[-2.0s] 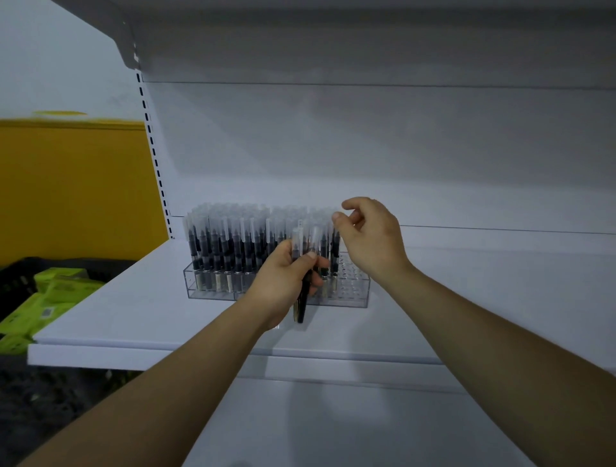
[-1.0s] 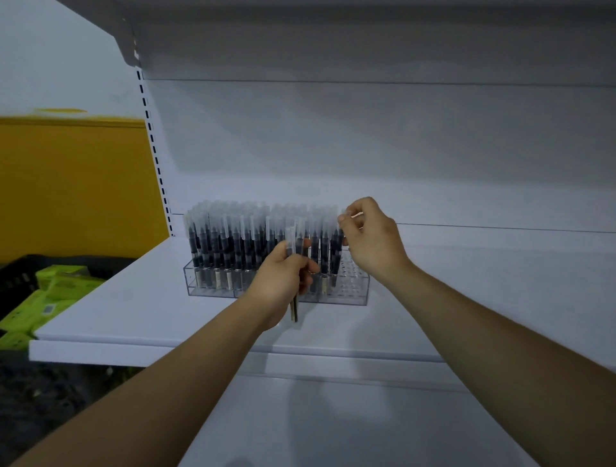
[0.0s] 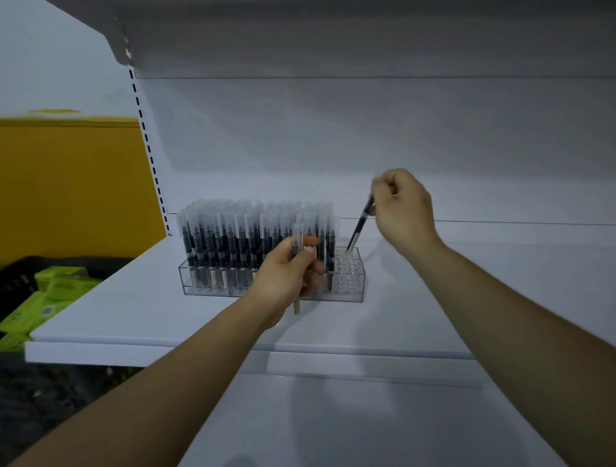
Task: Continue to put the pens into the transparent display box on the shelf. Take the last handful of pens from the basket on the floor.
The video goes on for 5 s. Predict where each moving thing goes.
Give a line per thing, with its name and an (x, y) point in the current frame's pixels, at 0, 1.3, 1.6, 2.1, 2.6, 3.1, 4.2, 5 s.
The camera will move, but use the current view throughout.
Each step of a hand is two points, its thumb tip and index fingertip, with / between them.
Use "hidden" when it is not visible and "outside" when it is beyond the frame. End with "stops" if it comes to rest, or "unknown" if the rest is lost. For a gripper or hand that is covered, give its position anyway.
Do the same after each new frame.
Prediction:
small bunch of black pens: (297, 269) (306, 261) (303, 263) (326, 259) (355, 218) (346, 226) hidden hidden
black pen with clear cap: (364, 217) (341, 230) (341, 237) (341, 234) (341, 232) (341, 232) hidden hidden
left hand: (308, 245)/(320, 241) (310, 253)/(319, 245) (303, 259)/(317, 243) (333, 249)/(327, 239) (328, 323)/(320, 301) (327, 330)/(320, 303) (233, 372)/(211, 330) outside
right hand: (380, 176)/(373, 182) (346, 205)/(342, 211) (343, 215)/(340, 224) (326, 215)/(331, 227) (361, 180)/(364, 187) (349, 199)/(353, 205) (258, 250)/(267, 224) outside

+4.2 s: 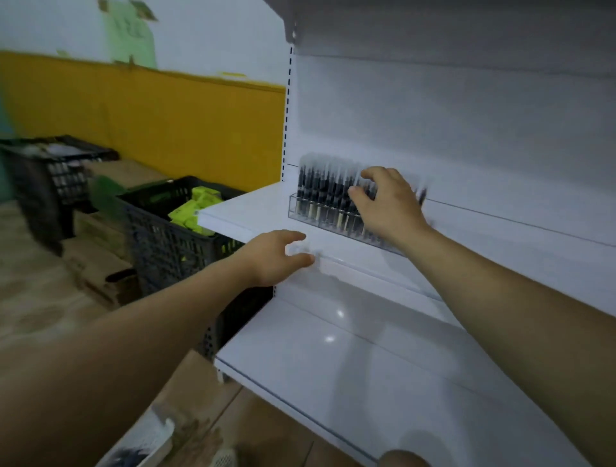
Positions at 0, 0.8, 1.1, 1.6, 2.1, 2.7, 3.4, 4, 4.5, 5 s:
large handful of black pens: (130, 455) (130, 455) (130, 455) (130, 455) outside outside outside (103, 390) (199, 258) (345, 231)
left hand: (314, 253)/(305, 231) (24, 442)/(9, 424) (54, 463)/(37, 461) outside outside outside/(116, 466) (116, 461)/(115, 457) (107, 385)/(109, 375) (205, 262)/(212, 248) (358, 236)/(363, 222)
right hand: (351, 182)/(362, 170) (73, 364)/(95, 340) (89, 409)/(106, 391) (114, 440)/(126, 426) (106, 445)/(119, 439) (107, 455)/(109, 455) (106, 453)/(114, 452) (107, 370)/(107, 370) (210, 237)/(207, 234) (372, 213)/(371, 212)

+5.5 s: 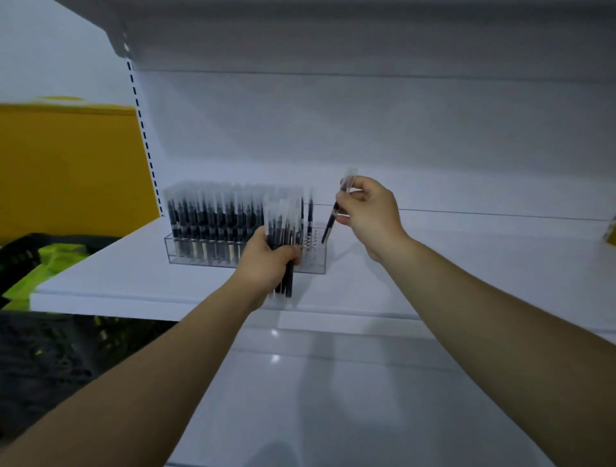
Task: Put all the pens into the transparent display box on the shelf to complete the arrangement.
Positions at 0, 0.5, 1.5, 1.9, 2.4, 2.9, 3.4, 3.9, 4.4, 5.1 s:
large handful of black pens: (283, 246) (276, 244) (273, 235) (283, 230) (269, 232) (268, 236) (268, 237) (275, 229) (267, 233) (273, 234)
black pen with clear cap: (336, 208) (325, 202) (308, 220) hidden hidden hidden hidden hidden hidden hidden
black pen with clear cap: hidden hidden hidden (299, 227) (319, 201) (309, 217) (307, 222) hidden hidden hidden
black pen with clear cap: hidden hidden hidden hidden hidden hidden hidden (305, 229) (312, 213) (304, 220)
left hand: (297, 247)/(287, 241) (289, 246)/(284, 236) (288, 235)/(284, 223) (299, 228)/(297, 219) (282, 232)/(276, 229) (281, 235)/(276, 230) (282, 237)/(278, 235) (291, 225)/(289, 229) (277, 238)/(273, 234) (283, 230)/(287, 233)
right hand: (340, 194)/(338, 187) (328, 188)/(327, 181) (305, 210)/(308, 210) (297, 197)/(305, 219) (327, 173)/(323, 184) (312, 195)/(314, 200) (307, 201)/(311, 203) (312, 191)/(311, 206) (317, 184)/(314, 188) (304, 186)/(302, 198)

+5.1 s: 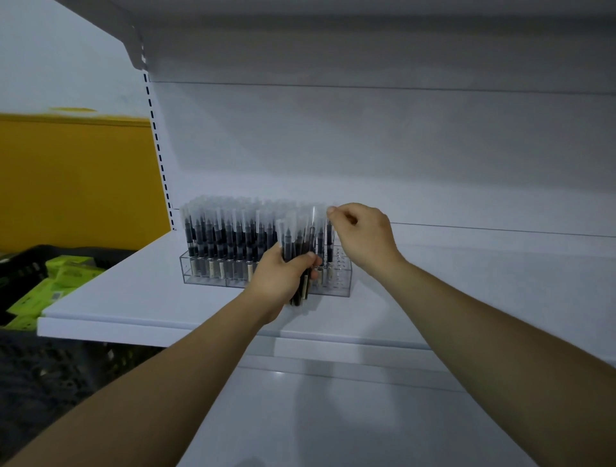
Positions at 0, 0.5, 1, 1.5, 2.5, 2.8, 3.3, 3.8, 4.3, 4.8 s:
large handful of black pens: (298, 256) (280, 252) (292, 259) (299, 258) (309, 256) (303, 257) (305, 258) (322, 256) (296, 257) (298, 261)
black pen with clear cap: hidden (347, 221) (333, 244) (330, 245) hidden hidden hidden hidden hidden hidden
black pen with clear cap: hidden hidden hidden hidden (356, 214) (346, 228) (342, 232) (342, 232) (342, 232) hidden
black pen with clear cap: hidden hidden hidden hidden hidden hidden hidden (334, 252) (356, 217) (343, 232)
left hand: (309, 251)/(312, 254) (292, 247)/(293, 244) (303, 259)/(301, 258) (312, 255)/(307, 253) (320, 249)/(316, 253) (312, 257)/(315, 253) (315, 251)/(322, 250) (335, 246)/(342, 246) (307, 250)/(315, 248) (305, 264)/(312, 253)
right hand: (332, 206)/(329, 218) (357, 181)/(363, 190) (333, 217)/(340, 224) (336, 215)/(346, 216) (361, 193)/(364, 192) (347, 206)/(350, 205) (353, 204)/(352, 206) (335, 218)/(340, 231) (364, 191)/(361, 196) (346, 208)/(347, 215)

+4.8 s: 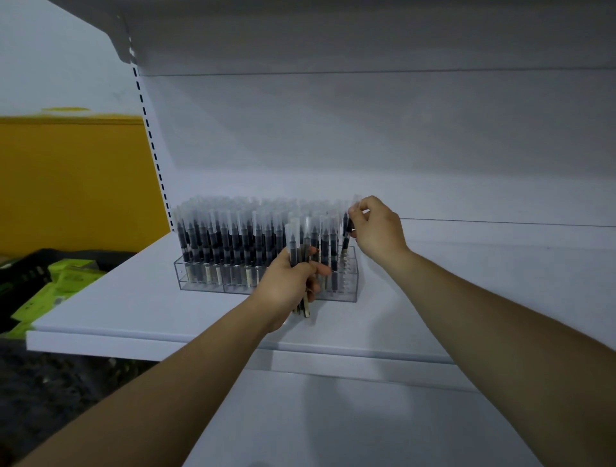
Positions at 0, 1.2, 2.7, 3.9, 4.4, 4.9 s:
large handful of black pens: (299, 266) (294, 261) (317, 264) (306, 268) (321, 268) (304, 272)
black pen with clear cap: hidden hidden (331, 256) (347, 244) hidden hidden
black pen with clear cap: hidden hidden hidden hidden (331, 260) (362, 224)
left hand: (307, 268)/(314, 257) (306, 249)/(312, 251) (329, 254)/(345, 252) (311, 255)/(321, 262) (330, 252)/(341, 256) (307, 270)/(314, 265)
right hand: (351, 206)/(352, 213) (377, 179)/(381, 185) (335, 214)/(334, 224) (352, 212)/(348, 219) (332, 220)/(335, 232) (371, 188)/(375, 193)

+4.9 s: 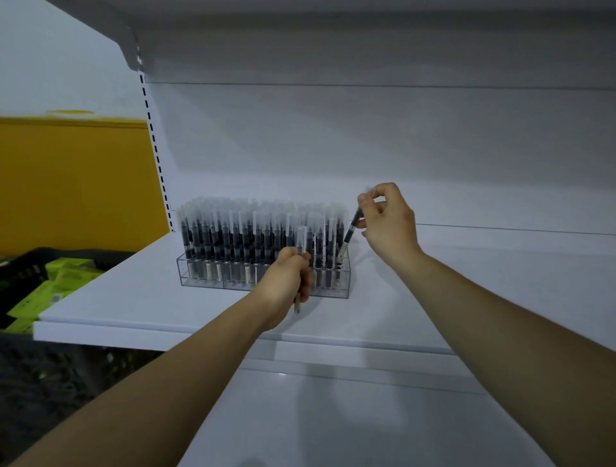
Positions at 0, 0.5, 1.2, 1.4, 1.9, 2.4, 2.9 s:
large handful of black pens: (300, 269) (307, 267) (319, 267) (332, 246) (352, 236) (343, 246) (338, 253)
black pen with clear cap: (354, 224) (343, 241) hidden hidden hidden hidden hidden
left hand: (303, 266)/(310, 262) (309, 265)/(317, 259) (318, 262)/(327, 257) (319, 268)/(318, 255) (301, 323)/(295, 301) stops
right hand: (363, 192)/(366, 197) (343, 212)/(348, 215) (321, 221)/(318, 226) (338, 206)/(332, 212) (367, 200)/(358, 198) (350, 211)/(348, 216) (345, 243)/(352, 237)

